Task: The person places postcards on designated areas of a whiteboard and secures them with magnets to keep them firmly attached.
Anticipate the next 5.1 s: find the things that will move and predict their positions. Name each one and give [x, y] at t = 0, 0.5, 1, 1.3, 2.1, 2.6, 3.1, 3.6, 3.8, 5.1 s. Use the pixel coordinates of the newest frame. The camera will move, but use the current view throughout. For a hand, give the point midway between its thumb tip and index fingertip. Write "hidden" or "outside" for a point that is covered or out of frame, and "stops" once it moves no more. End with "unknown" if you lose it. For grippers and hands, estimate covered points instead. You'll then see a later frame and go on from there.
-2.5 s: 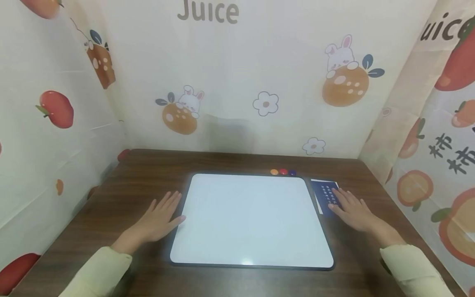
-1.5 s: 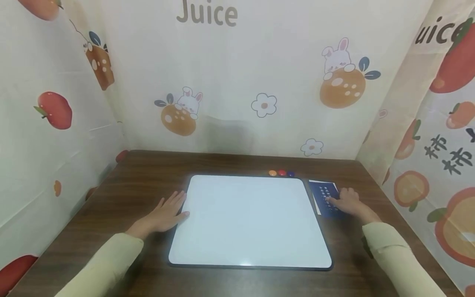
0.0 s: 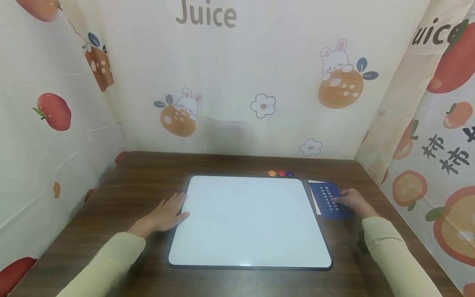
dark blue postcard: [330, 200] [331, 200] [332, 201] [332, 200] [324, 200] [315, 202] [309, 202] [302, 204] [301, 205] [297, 208]
right hand: [343, 200] [342, 200] [343, 199] [344, 199] [334, 200] [326, 201] [319, 202] [313, 204] [310, 205] [309, 208]

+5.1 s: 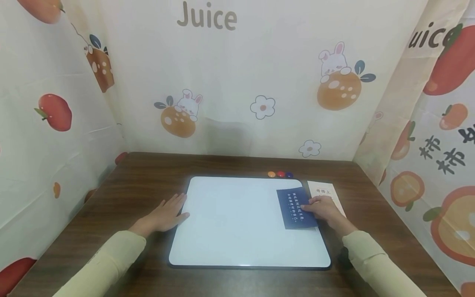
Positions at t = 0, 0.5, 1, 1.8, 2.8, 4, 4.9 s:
right hand: [308, 208] [307, 209] [307, 211] [306, 214] [306, 214] [305, 189] [298, 175]

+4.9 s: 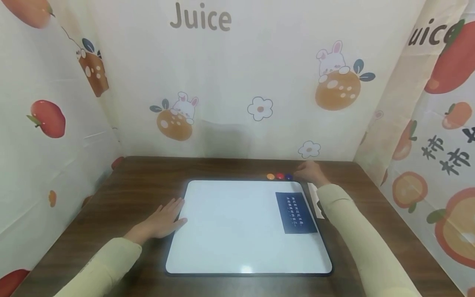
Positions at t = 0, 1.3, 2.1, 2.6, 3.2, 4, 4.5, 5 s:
round blue magnet: [289, 177] [288, 176] [289, 175] [288, 175] [289, 180] [289, 186] [288, 189] [288, 190]
right hand: [297, 177] [290, 176] [291, 175] [291, 176] [293, 180] [291, 186] stops

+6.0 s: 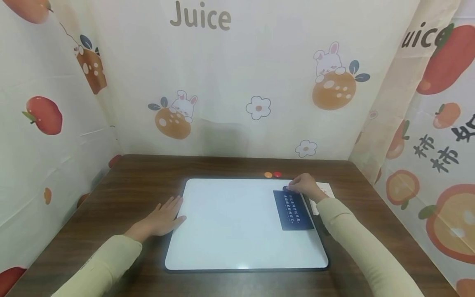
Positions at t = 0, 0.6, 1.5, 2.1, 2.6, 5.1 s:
cream postcard: [326, 191] [326, 191] [326, 191] [334, 207] [333, 205] hidden
right hand: [290, 188] [305, 189] [330, 194] [334, 196] [335, 197] unknown

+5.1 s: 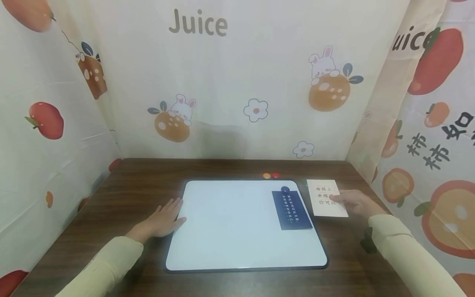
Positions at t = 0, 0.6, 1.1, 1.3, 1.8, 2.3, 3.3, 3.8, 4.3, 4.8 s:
cream postcard: hidden [319, 199] [312, 200] [309, 200] [301, 200] [294, 200] [276, 202] [269, 203] [264, 205] [260, 206]

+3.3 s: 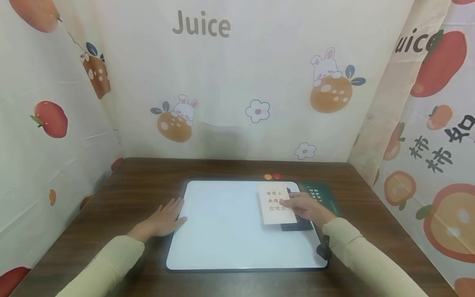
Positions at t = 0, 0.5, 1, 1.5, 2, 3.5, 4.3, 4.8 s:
cream postcard: [277, 203] [270, 204] [265, 206] [261, 207] [258, 208] [253, 211] stops
right hand: [281, 200] [274, 202] [270, 203] [266, 202] [266, 202] [262, 205] [261, 208] [261, 210]

